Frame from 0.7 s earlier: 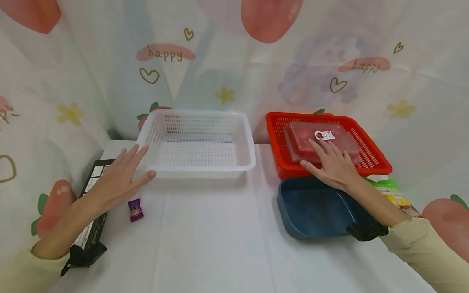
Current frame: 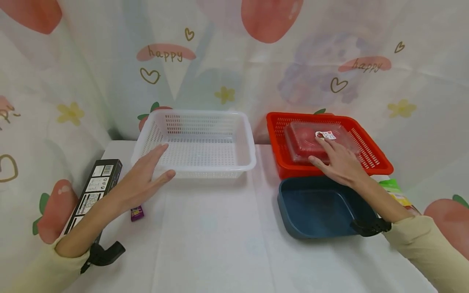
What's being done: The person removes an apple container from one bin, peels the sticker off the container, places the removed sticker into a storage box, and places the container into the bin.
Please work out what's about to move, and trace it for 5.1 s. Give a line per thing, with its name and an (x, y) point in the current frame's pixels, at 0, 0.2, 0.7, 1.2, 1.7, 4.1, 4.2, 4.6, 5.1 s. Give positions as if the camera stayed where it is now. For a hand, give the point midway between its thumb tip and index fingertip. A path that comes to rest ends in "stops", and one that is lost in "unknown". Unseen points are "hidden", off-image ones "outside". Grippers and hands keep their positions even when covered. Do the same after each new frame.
white fruit label sticker: (325, 135) (325, 135) (325, 135) (325, 135) (325, 135) (323, 133) (322, 132) (321, 130) (317, 129)
left hand: (181, 159) (192, 157) (236, 156) (267, 158) (284, 160) (290, 154) stops
right hand: (320, 149) (324, 147) (337, 139) (343, 135) (343, 133) (352, 131) (353, 129) (354, 126) (353, 123)

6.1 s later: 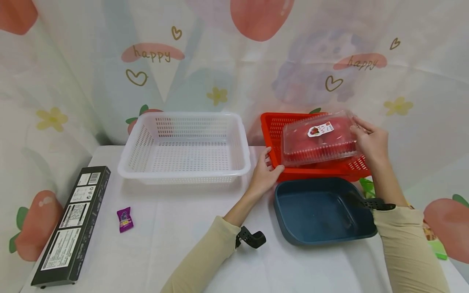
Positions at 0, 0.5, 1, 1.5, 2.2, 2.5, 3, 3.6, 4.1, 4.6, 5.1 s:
clear plastic container of apples: (320, 138) (323, 133) (325, 129) (317, 129) (283, 143) (260, 166) (234, 197) (213, 226) (210, 229) (209, 225) (210, 224)
white fruit label sticker: (320, 129) (324, 123) (327, 119) (319, 117) (285, 130) (263, 153) (238, 182) (220, 214) (216, 218) (214, 213) (214, 212)
left hand: (285, 156) (285, 155) (289, 145) (281, 130) (252, 140) (231, 168) (203, 194) (187, 223) (185, 226) (186, 222) (184, 219)
right hand: (360, 120) (364, 114) (371, 113) (366, 113) (331, 129) (311, 153) (286, 189) (264, 224) (255, 228) (253, 222) (251, 219)

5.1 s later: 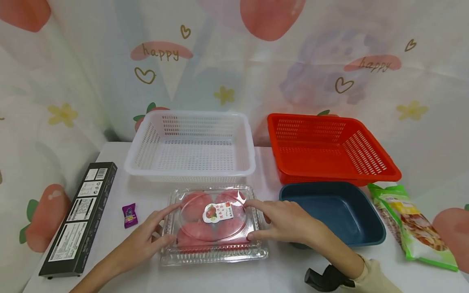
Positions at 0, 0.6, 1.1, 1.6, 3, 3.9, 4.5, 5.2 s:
left hand: (189, 218) (182, 192) (186, 195) stops
right hand: (254, 221) (255, 221) (242, 207) (209, 217) (213, 214) (214, 212) (217, 209) (223, 205)

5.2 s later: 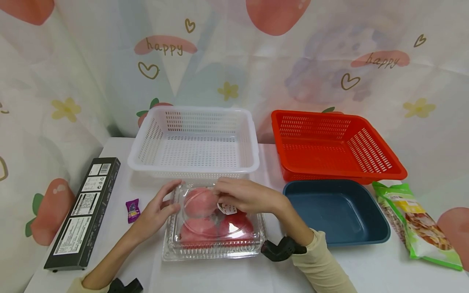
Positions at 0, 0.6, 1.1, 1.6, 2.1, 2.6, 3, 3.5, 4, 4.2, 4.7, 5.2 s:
white fruit label sticker: (227, 208) (230, 207) (236, 206) (255, 202) (281, 195) (296, 202) (312, 209) (316, 214) (314, 214) stops
right hand: (227, 202) (230, 199) (234, 200) (254, 197) (283, 196) (295, 195) (312, 204) (315, 213) stops

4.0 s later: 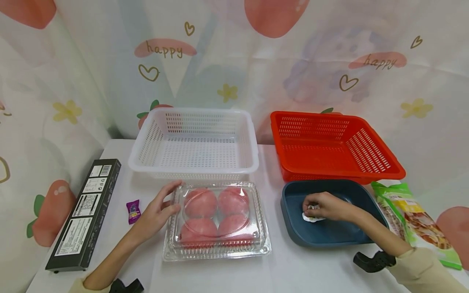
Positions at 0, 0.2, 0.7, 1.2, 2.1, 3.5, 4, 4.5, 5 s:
left hand: (190, 192) (190, 192) (190, 192) (190, 192) (190, 192) (183, 206) (186, 212) (185, 216) (177, 215)
right hand: (313, 214) (312, 214) (311, 215) (311, 215) (324, 217) (280, 199) (264, 206) stops

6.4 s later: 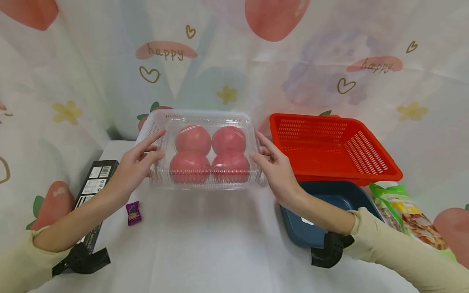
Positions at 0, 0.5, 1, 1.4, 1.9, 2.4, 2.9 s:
clear plastic container of apples: (210, 152) (205, 128) (205, 133) (204, 136) (202, 141) stops
left hand: (171, 139) (178, 118) (183, 124) (182, 129) (181, 132) (182, 135) (179, 126)
right hand: (263, 142) (248, 122) (241, 128) (240, 129) (239, 133) (239, 136) (246, 127)

